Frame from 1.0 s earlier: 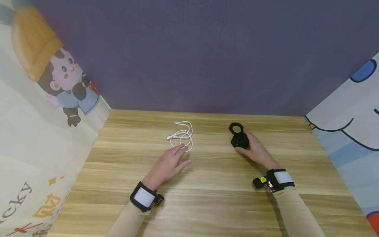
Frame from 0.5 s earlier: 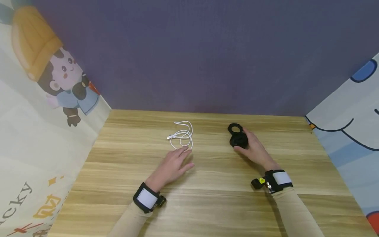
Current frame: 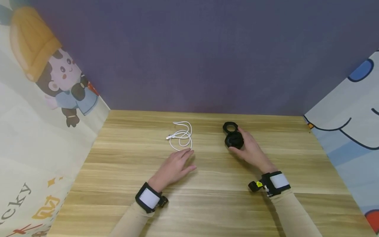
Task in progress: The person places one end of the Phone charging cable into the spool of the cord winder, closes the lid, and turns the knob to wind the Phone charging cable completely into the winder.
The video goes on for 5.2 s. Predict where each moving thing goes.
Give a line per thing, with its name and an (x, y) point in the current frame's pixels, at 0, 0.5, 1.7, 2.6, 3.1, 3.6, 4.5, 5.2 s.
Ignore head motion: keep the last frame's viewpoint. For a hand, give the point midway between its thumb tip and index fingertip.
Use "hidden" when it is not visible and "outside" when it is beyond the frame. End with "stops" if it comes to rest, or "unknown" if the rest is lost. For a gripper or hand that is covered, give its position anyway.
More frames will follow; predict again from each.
black cord winder with hinged lid: (233, 138) (226, 141) (212, 153) stops
left hand: (196, 160) (199, 159) (209, 161) (210, 160) (211, 158) (211, 158) (205, 158) (192, 153)
right hand: (237, 138) (229, 144) (214, 155) (211, 156) (213, 157) stops

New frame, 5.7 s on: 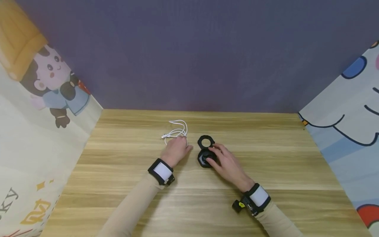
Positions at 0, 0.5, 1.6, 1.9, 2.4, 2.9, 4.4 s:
white phone charging cable: (177, 134) (177, 134) (182, 135) (181, 140) (181, 141) (183, 135) (205, 131)
left hand: (190, 148) (186, 147) (181, 130) (182, 129) (184, 133) (182, 136) (173, 139)
right hand: (210, 155) (209, 155) (202, 138) (197, 133) (202, 134) (214, 133) (262, 125)

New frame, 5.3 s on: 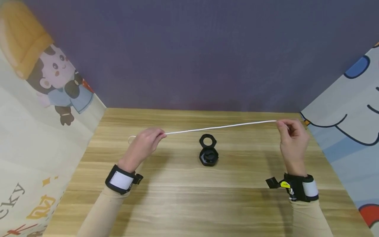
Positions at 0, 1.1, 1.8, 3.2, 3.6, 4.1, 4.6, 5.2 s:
white phone charging cable: (208, 128) (209, 130) (208, 128) (200, 150) (198, 160) (192, 168) stops
left hand: (166, 136) (144, 136) (138, 133) (145, 135) (151, 137) (160, 140) (185, 139) (200, 141)
right hand: (284, 122) (311, 120) (308, 121) (278, 125) (266, 128) (252, 132) (236, 136) (223, 143)

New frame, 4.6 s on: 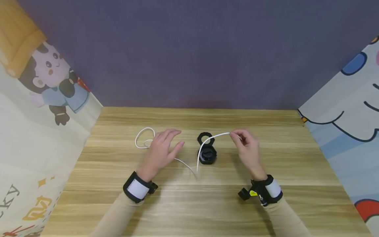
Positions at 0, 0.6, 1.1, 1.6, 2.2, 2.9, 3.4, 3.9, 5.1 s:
white phone charging cable: (189, 168) (188, 168) (180, 174) (179, 173) (178, 173) (177, 173) (177, 173) (177, 172) (169, 160)
left hand: (183, 138) (198, 139) (208, 145) (208, 145) (204, 150) (204, 154) stops
right hand: (234, 135) (221, 142) (209, 148) (205, 152) (212, 150) (214, 151) (214, 151) (214, 151) (214, 155)

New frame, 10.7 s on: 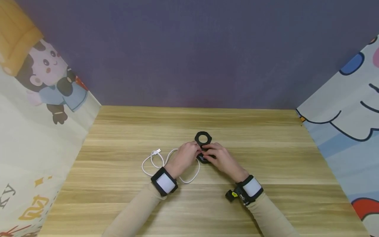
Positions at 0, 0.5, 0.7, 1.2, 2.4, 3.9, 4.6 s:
right hand: (205, 157) (205, 156) (205, 156) (205, 156) (205, 156) (205, 157) (209, 137)

